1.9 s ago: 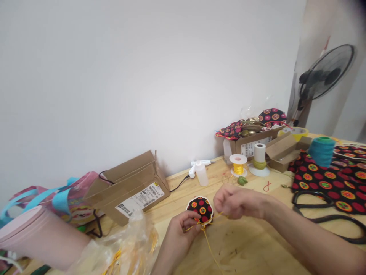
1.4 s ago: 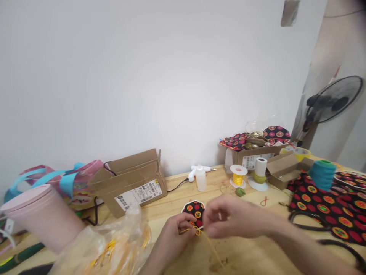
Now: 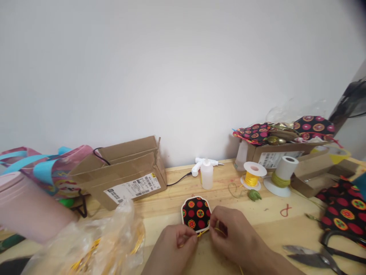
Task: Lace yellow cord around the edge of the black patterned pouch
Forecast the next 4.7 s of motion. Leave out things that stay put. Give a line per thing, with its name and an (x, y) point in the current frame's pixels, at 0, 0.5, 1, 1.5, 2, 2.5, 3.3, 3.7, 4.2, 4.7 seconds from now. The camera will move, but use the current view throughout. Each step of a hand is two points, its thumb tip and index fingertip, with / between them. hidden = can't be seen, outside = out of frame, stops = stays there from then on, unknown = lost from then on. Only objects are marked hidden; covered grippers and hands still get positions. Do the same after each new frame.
yellow cord: (204, 232) (203, 230) (203, 221) (203, 224) (204, 220) (203, 223) (204, 225) (202, 218) (200, 227) (197, 226)
left hand: (198, 234)/(201, 243) (200, 234)/(205, 246) (197, 231)/(200, 242) (199, 232)/(205, 243) (199, 230)/(203, 235) (200, 229)/(202, 230) (201, 234)/(196, 260) (198, 225)/(201, 237) (207, 236)/(213, 242) (201, 226)/(196, 247)
right hand: (217, 227)/(213, 231) (209, 223)/(205, 228) (209, 212)/(208, 219) (207, 215)/(207, 221) (209, 210)/(210, 215) (206, 216)/(207, 221) (208, 212)/(210, 219) (208, 212)/(215, 221) (203, 230)/(195, 224) (203, 235)/(195, 229)

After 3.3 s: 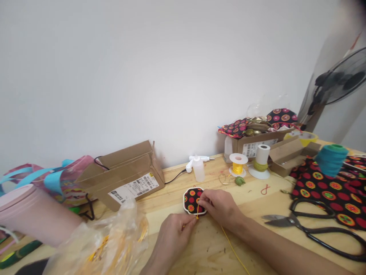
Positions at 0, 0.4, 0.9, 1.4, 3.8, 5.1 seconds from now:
yellow cord: (198, 211) (195, 205) (193, 211) (191, 212) (214, 224) (201, 212)
left hand: (195, 218)/(193, 239) (192, 210)/(196, 221) (199, 217)/(205, 222) (195, 211)/(192, 228) (194, 222)/(194, 215) (195, 214)/(199, 216)
right hand: (201, 200)/(203, 206) (199, 199)/(207, 206) (195, 213)/(189, 210) (197, 217)/(190, 214) unknown

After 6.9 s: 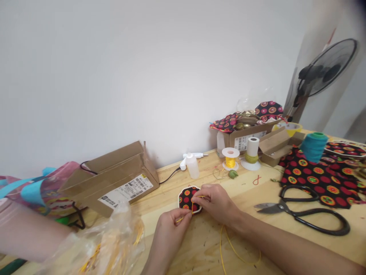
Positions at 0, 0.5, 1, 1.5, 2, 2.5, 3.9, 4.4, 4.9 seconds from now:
yellow cord: (193, 205) (193, 202) (206, 182) (189, 207) (190, 203) (192, 199) (186, 212) (189, 208) (210, 212)
left hand: (191, 212)/(194, 210) (190, 209)/(189, 215) (189, 210)/(189, 215) (187, 210)/(189, 215) (187, 210)/(192, 208) (189, 210)/(192, 207) (188, 209)/(183, 204) (190, 212)/(183, 205) (187, 216)/(184, 209)
right hand: (194, 197)/(192, 203) (195, 197)/(194, 201) (225, 156)/(224, 157) (189, 205)/(187, 200) (193, 197)/(191, 204) (196, 186)/(198, 196) (193, 210)/(193, 219) (199, 193)/(202, 199) (195, 204)/(198, 204)

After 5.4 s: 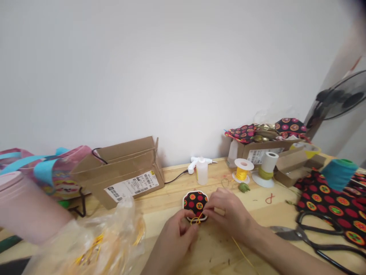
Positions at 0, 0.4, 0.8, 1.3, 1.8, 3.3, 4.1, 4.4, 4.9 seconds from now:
yellow cord: (201, 217) (205, 210) (206, 215) (202, 218) (201, 212) stops
left hand: (198, 223)/(197, 219) (199, 219)/(196, 225) (201, 221)/(201, 225) (200, 219)/(200, 227) (198, 218)/(197, 225) (201, 215)/(196, 220) (200, 218)/(197, 223) (201, 220)/(198, 228) (199, 219)/(197, 224)
right hand: (205, 210)/(205, 214) (213, 199)/(212, 203) (206, 215)/(203, 204) (206, 211)/(204, 217) (206, 208)/(204, 211) (205, 208)/(203, 211) (203, 210)/(202, 212) (206, 209)/(205, 213) (206, 206)/(204, 208)

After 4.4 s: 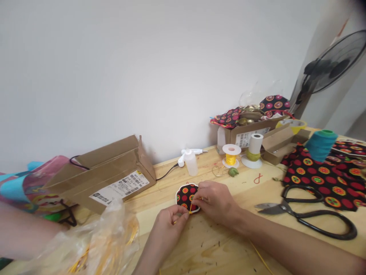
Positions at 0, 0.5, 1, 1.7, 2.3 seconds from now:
yellow cord: (191, 205) (191, 204) (192, 208) (196, 212) (193, 208)
left hand: (190, 211)/(189, 218) (188, 210)/(189, 215) (189, 213)/(191, 215) (189, 211)/(192, 213) (189, 212)/(194, 212)
right hand: (195, 200)/(195, 204) (195, 197)/(193, 200) (193, 204)/(191, 206) (192, 211)/(190, 212) (192, 207)/(193, 213)

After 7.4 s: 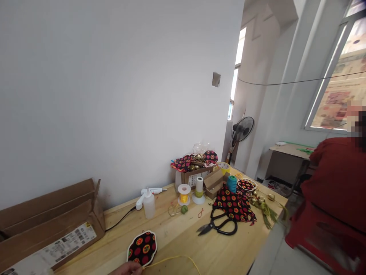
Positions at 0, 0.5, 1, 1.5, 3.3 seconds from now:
yellow cord: hidden hidden (152, 268) (148, 260) (190, 261)

